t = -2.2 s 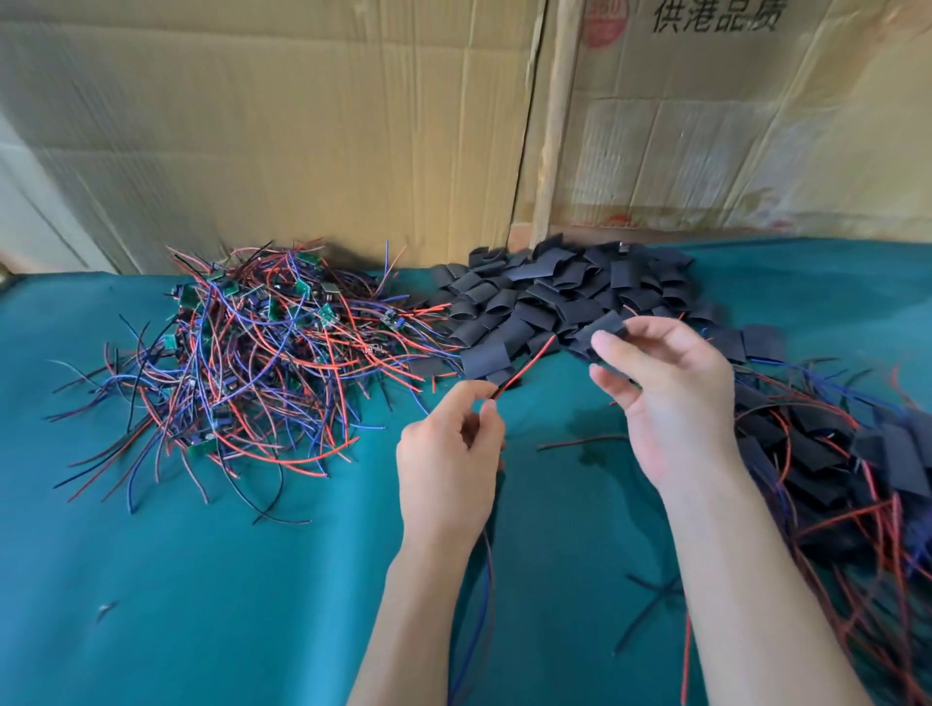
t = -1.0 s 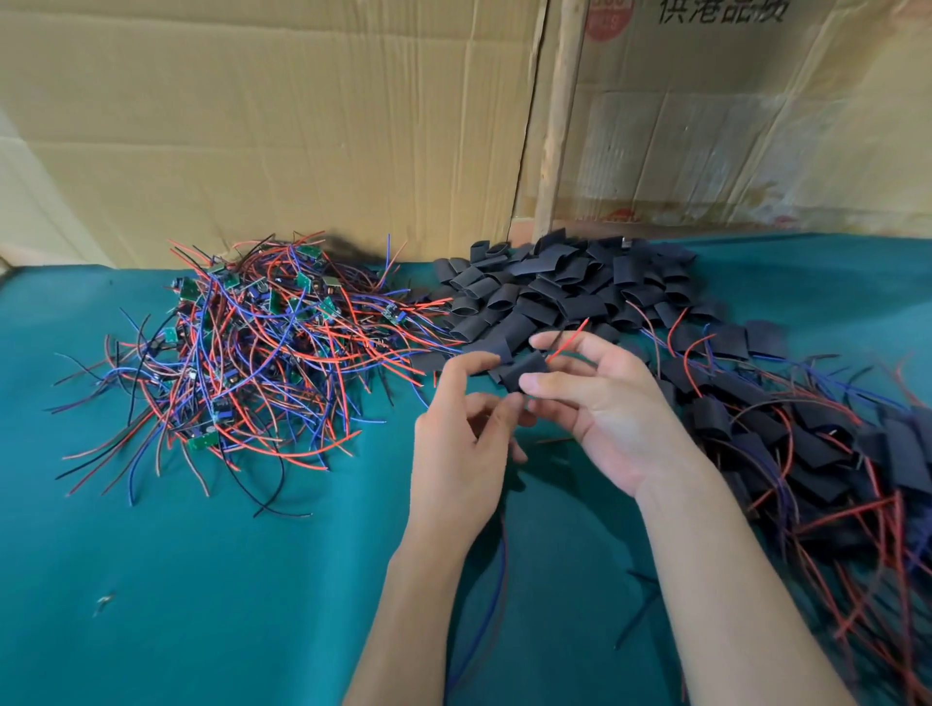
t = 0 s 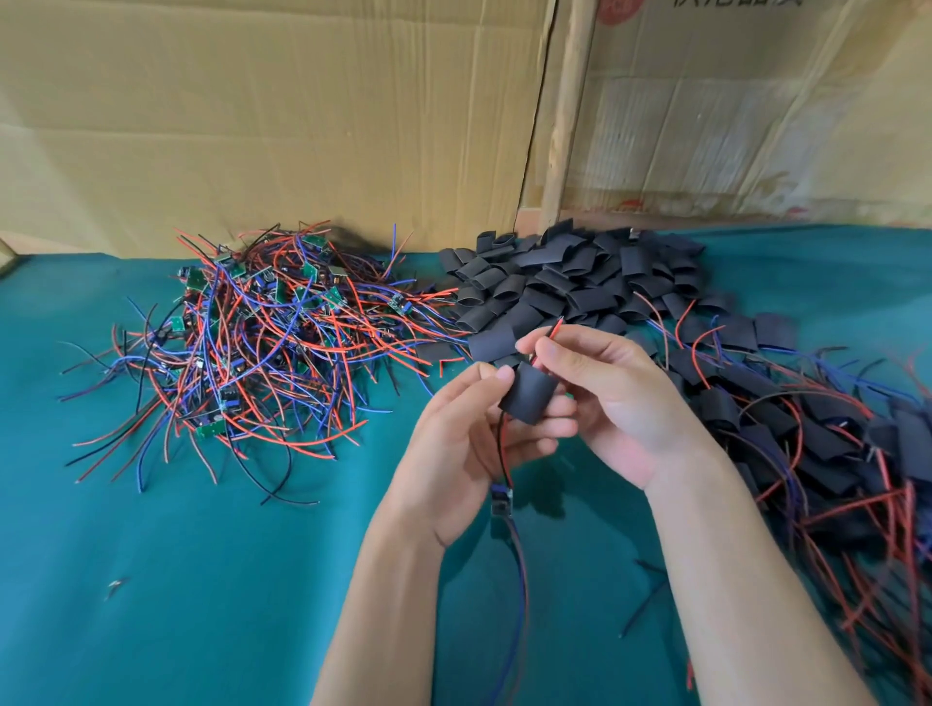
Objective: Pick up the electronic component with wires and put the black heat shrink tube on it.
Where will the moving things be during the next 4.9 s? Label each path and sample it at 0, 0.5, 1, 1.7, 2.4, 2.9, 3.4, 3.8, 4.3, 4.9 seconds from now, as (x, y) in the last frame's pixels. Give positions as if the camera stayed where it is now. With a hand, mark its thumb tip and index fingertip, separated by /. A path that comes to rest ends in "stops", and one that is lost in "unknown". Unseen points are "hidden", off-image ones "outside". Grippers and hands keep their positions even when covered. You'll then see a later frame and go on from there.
small circuit board with wires: (501, 498) (523, 434) (532, 440) (572, 457) (564, 410) hidden hidden hidden hidden hidden
black heat shrink tube: (529, 395) (537, 399) (542, 411) (575, 434) (565, 395) hidden hidden hidden hidden hidden
black heat shrink tube: hidden (511, 364) (511, 364) (511, 364) (511, 364) (511, 364) (515, 378) (515, 400) stops
left hand: (514, 371)/(541, 381) (528, 389)/(556, 381) (535, 390)/(568, 377) (562, 429)/(597, 423) (540, 392)/(529, 387) (455, 412)/(439, 369) (444, 409)/(446, 398) (472, 411)/(434, 334) (435, 407)/(386, 342) (449, 386)/(473, 376)
right hand: (537, 352)/(519, 354) (608, 305)/(590, 304) (617, 297)/(604, 292) (626, 297)/(615, 292) (539, 382)/(532, 383) (556, 358)/(553, 329) (505, 402)/(507, 380) (515, 412)/(494, 403) (510, 411)/(494, 404) (528, 392)/(496, 385)

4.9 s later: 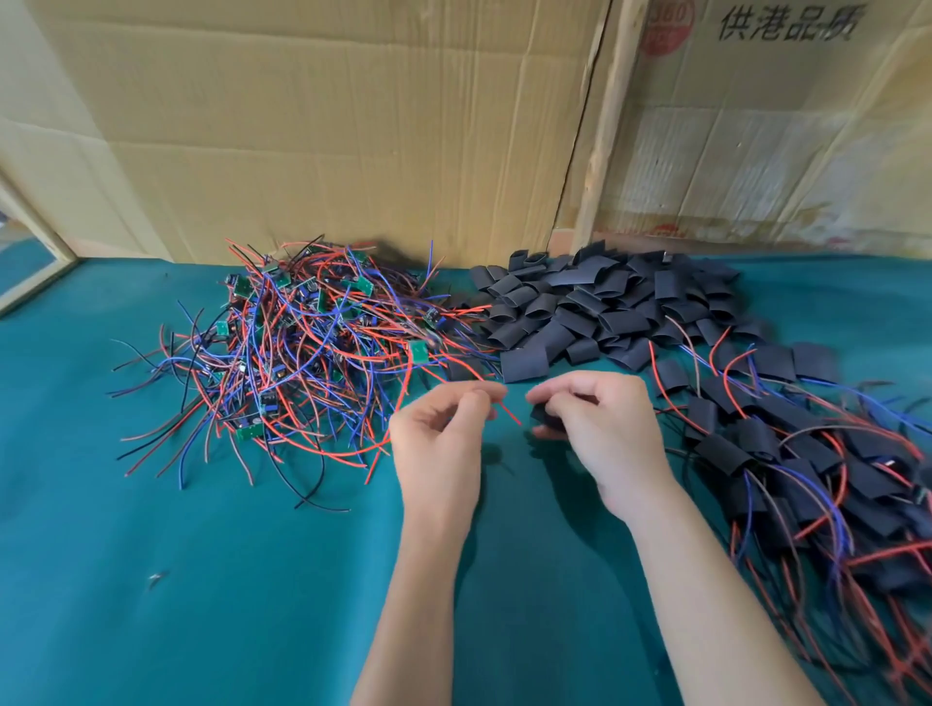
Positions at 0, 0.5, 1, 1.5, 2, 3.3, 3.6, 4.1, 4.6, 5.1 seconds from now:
small circuit board with wires: (419, 354) (491, 366) (520, 368) (521, 382) (546, 439) (529, 463) (525, 461) (526, 465) (533, 475) (533, 477)
black heat shrink tube: (553, 413) (542, 406) (586, 408) (581, 412) (580, 405) (610, 345) (600, 347) (589, 344) (599, 340) (603, 350)
left hand: (483, 402)/(507, 393) (537, 433)/(556, 479) (511, 378)/(534, 391) (518, 373)/(529, 379) (541, 409)/(542, 420) (509, 387)/(504, 426) (504, 385)/(501, 422) (508, 387)/(507, 425) (522, 399)/(509, 441) (524, 403)/(501, 447)
right hand: (559, 412)/(528, 403) (522, 412)/(513, 391) (577, 410)/(551, 383) (572, 422)/(555, 396) (574, 410)/(577, 379) (610, 349)/(620, 340) (594, 352)/(614, 343) (582, 347)/(607, 344) (588, 344)/(615, 344) (598, 357)/(626, 349)

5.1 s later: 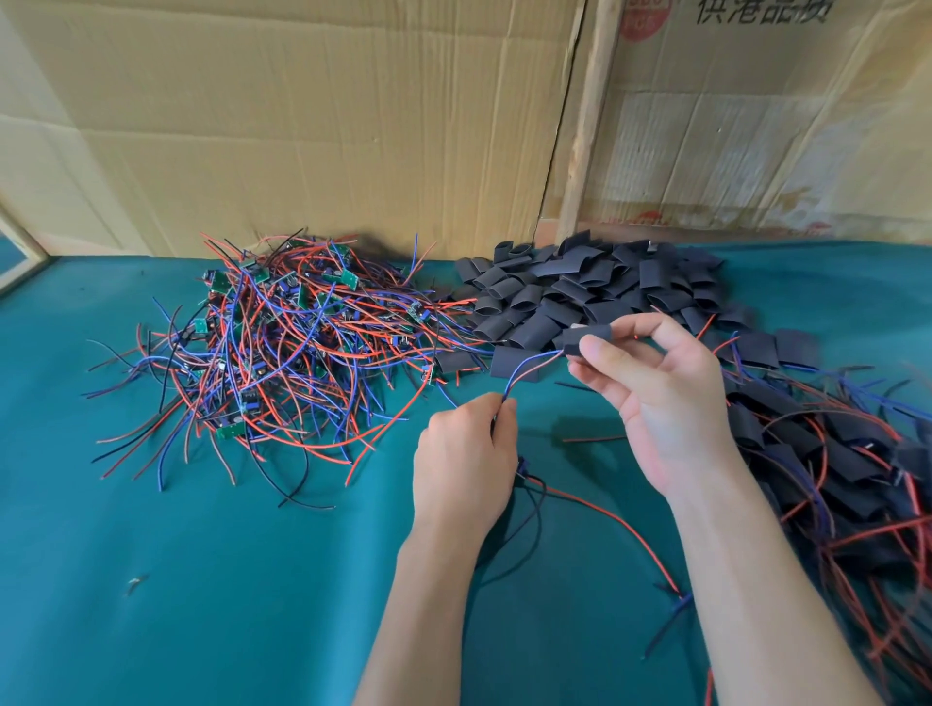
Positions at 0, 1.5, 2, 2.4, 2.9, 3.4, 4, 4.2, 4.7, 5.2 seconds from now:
small circuit board with wires: (520, 469) (526, 424) (535, 421) (542, 394) (542, 400) (535, 403) (542, 403) stops
black heat shrink tube: (585, 339) (539, 396) (544, 393) (559, 373) (557, 374) (555, 381) (558, 380) (552, 379) (556, 380) (558, 386)
left hand: (510, 395)/(488, 440) (528, 430)/(518, 382) (529, 425)/(529, 412) (543, 409)/(535, 402) (547, 414)/(533, 402) (536, 414)/(525, 406) (538, 417)/(529, 411) (537, 417)/(527, 412) (541, 417)/(530, 415) (544, 419)/(535, 417)
right hand: (582, 347)/(610, 338) (535, 407)/(539, 386) (545, 403)/(544, 378) (569, 379)/(566, 348) (557, 391)/(559, 345) (562, 398)/(554, 356) stops

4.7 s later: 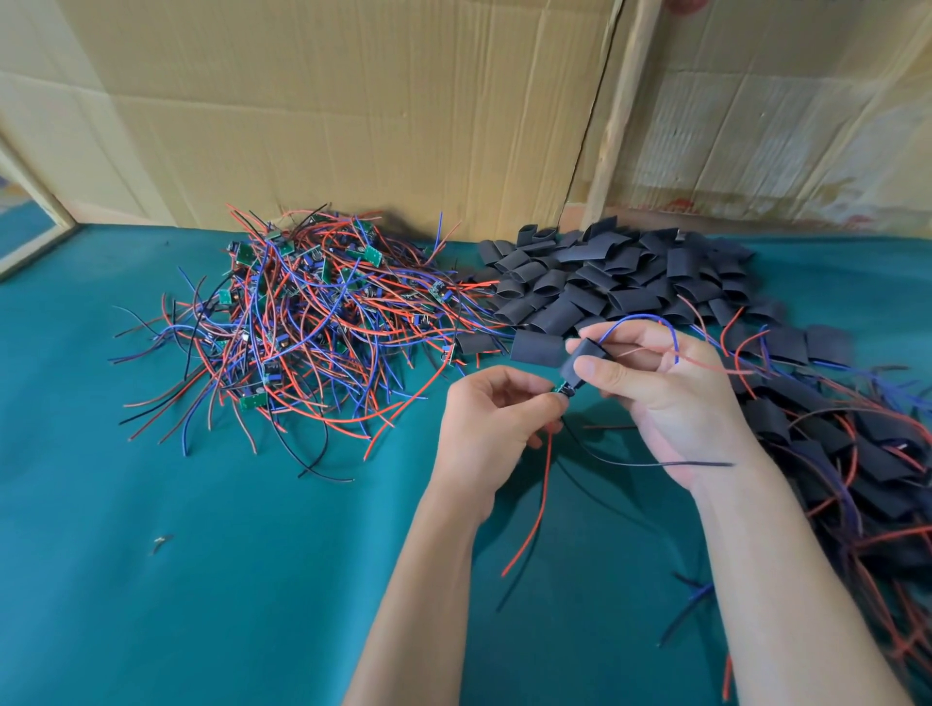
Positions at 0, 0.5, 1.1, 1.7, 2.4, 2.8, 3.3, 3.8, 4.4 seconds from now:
small circuit board with wires: (564, 390) (567, 392) (572, 378) (576, 358) (827, 378) hidden hidden hidden hidden
black heat shrink tube: (582, 362) (583, 368) (587, 359) (579, 348) (842, 378) hidden hidden hidden hidden
small circuit board with wires: hidden hidden hidden hidden (446, 389) (542, 390) (561, 388) (504, 400) (525, 397)
black heat shrink tube: (537, 348) (537, 348) (537, 348) (537, 348) (537, 348) (537, 348) (537, 348) (537, 348) (566, 356)
left hand: (562, 400)/(551, 398) (566, 402)/(556, 400) (562, 391)/(551, 367) (574, 388)/(561, 353) (444, 391)/(450, 377) (548, 386)/(556, 369) (545, 373)/(547, 369) (490, 382)/(497, 375) (522, 385)/(544, 365)
right hand: (588, 369)/(586, 335) (588, 375)/(586, 339) (584, 362)/(583, 333) (559, 367)/(567, 344) (832, 424)/(795, 368) (571, 333)/(583, 313) (545, 355)/(521, 339) (524, 375)/(530, 349) (574, 364)/(585, 331)

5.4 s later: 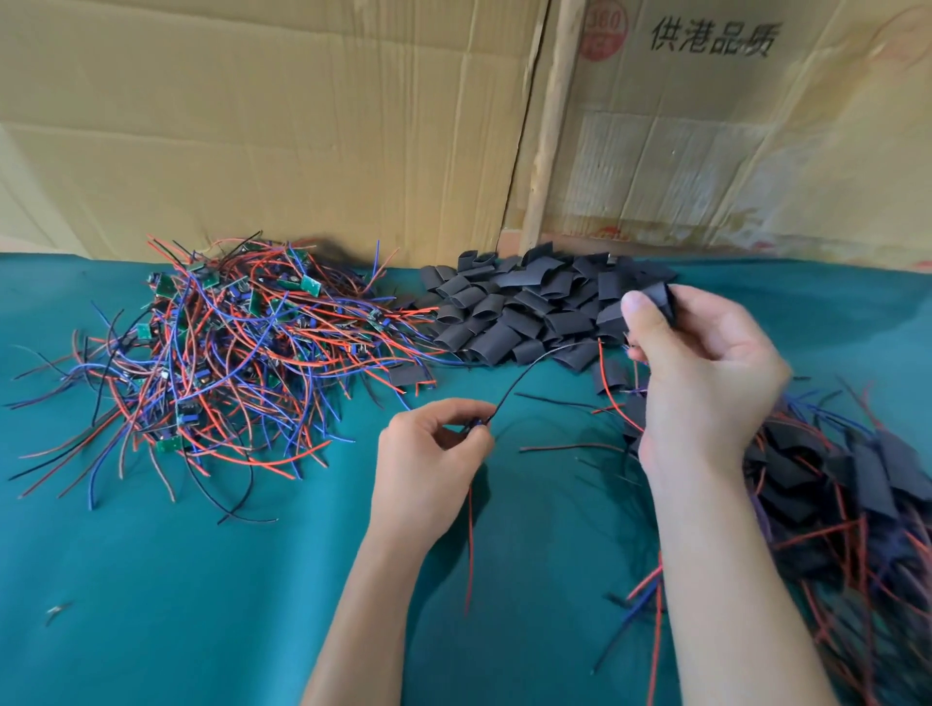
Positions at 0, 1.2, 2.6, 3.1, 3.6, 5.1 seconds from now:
small circuit board with wires: (473, 426) (484, 413) (485, 423) (672, 409) hidden hidden
black heat shrink tube: (650, 303) (524, 376) (488, 414) (658, 410) hidden hidden
black heat shrink tube: (409, 376) (409, 376) (409, 376) (409, 376) (409, 376) (481, 440)
left hand: (480, 431)/(498, 416) (484, 428)/(499, 393) (473, 426)/(469, 408) (445, 429)/(429, 380) (451, 424)/(411, 374) (391, 417)/(373, 430)
right hand: (636, 301)/(659, 290) (531, 354)/(551, 354) (494, 388)/(510, 384) (653, 391)/(631, 374) (550, 404)/(545, 366) (497, 416)/(470, 422)

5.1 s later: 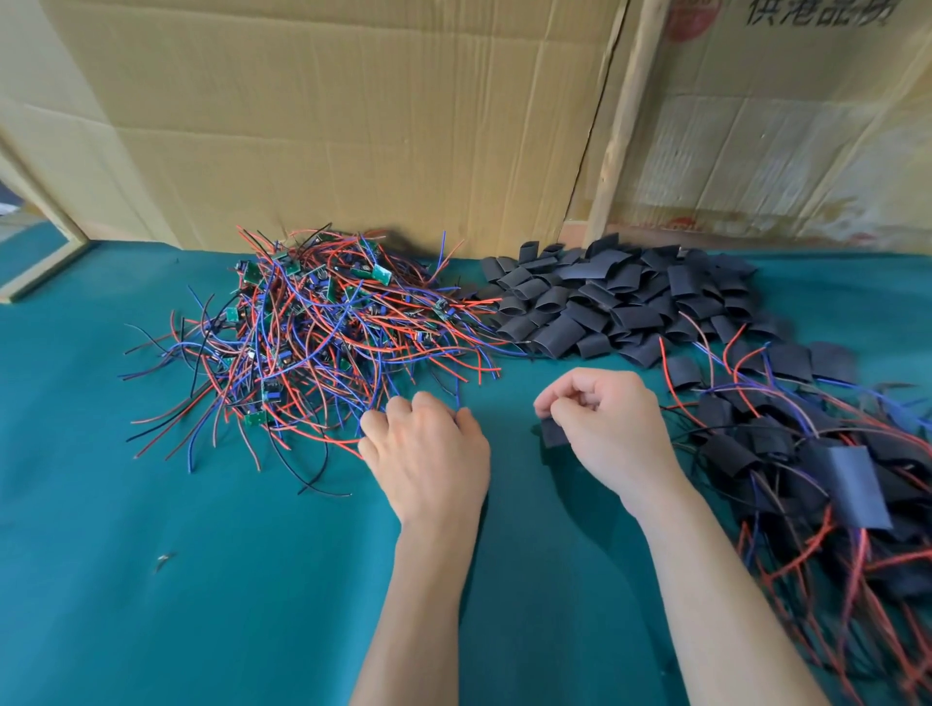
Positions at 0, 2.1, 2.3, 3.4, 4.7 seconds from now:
black heat shrink tube: (555, 431) hidden hidden (631, 406) (590, 436)
small circuit board with wires: hidden hidden (374, 389) (592, 381) (553, 443)
right hand: (564, 409)/(536, 413) (387, 436)/(413, 428) (457, 394)/(472, 397) (586, 353)/(576, 359) (561, 395)/(552, 418)

